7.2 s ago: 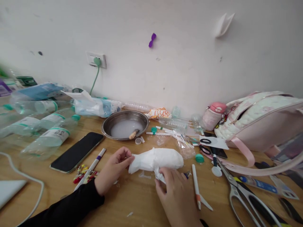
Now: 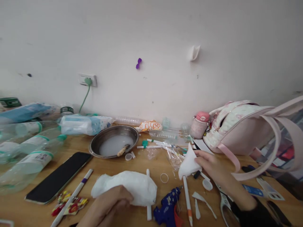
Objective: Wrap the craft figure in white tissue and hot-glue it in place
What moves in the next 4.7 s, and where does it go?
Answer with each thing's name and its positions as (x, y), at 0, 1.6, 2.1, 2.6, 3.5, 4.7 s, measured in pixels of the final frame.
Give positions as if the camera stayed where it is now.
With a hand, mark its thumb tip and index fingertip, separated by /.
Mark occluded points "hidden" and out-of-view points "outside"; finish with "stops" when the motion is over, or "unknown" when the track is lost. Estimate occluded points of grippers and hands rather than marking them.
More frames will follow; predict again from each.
white fish-shaped craft figure: (127, 187) (120, 175) hidden hidden (125, 164) hidden
white tissue sheet: (189, 164) (142, 191) (143, 206) (143, 208) (124, 202) (138, 195)
left hand: (123, 203)/(127, 208) (118, 192)/(114, 193) unknown
right hand: (195, 159)/(190, 157) (162, 209)/(154, 207) (154, 196)/(153, 187) (152, 187)/(154, 195) (135, 173)/(136, 179) (146, 173)/(139, 172)

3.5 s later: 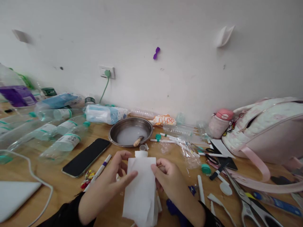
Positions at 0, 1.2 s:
white tissue sheet: (141, 190) (156, 188)
left hand: (134, 169)/(130, 160) (146, 181)/(150, 181)
right hand: (151, 166)/(152, 171) (164, 168)/(157, 166)

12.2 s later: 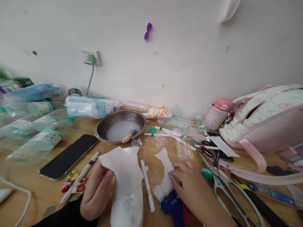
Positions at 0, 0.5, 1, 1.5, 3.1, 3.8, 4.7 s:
white fish-shaped craft figure: (128, 203) (128, 203) (128, 203) (130, 191) (118, 184) (141, 168) (163, 175)
white tissue sheet: (123, 167) (122, 174) (121, 183) (173, 175) (138, 209) (138, 170) (169, 180)
curved white tissue offcut: (165, 173) (177, 152) (201, 167) stops
right hand: (172, 175)/(168, 181) (184, 160)/(178, 159) (133, 186)/(133, 178) (175, 174)/(173, 171) (150, 185)/(143, 196) (200, 162)/(193, 161) (212, 188)/(207, 188)

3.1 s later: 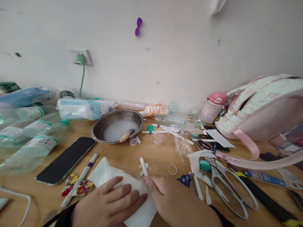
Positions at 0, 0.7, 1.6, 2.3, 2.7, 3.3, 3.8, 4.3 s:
white fish-shaped craft figure: (118, 183) (139, 165) (162, 170) (160, 170) (162, 175) (163, 176) (163, 181) (164, 187)
white tissue sheet: (140, 205) (136, 167) (168, 173) (169, 174) (166, 178) (163, 178) (164, 183) (163, 189)
left hand: (135, 224)/(145, 199) (151, 182)/(143, 139) (175, 190)/(172, 150) (172, 191)/(170, 151) (172, 194)/(169, 151) (171, 197)/(171, 154) (168, 200)/(172, 156) (174, 221)/(179, 165)
right hand: (150, 181)/(144, 192) (195, 154)/(189, 153) (208, 177)/(203, 177) (185, 189)/(185, 195) (186, 193)/(181, 187) (202, 205)/(200, 183) outside/(184, 188) outside/(186, 187)

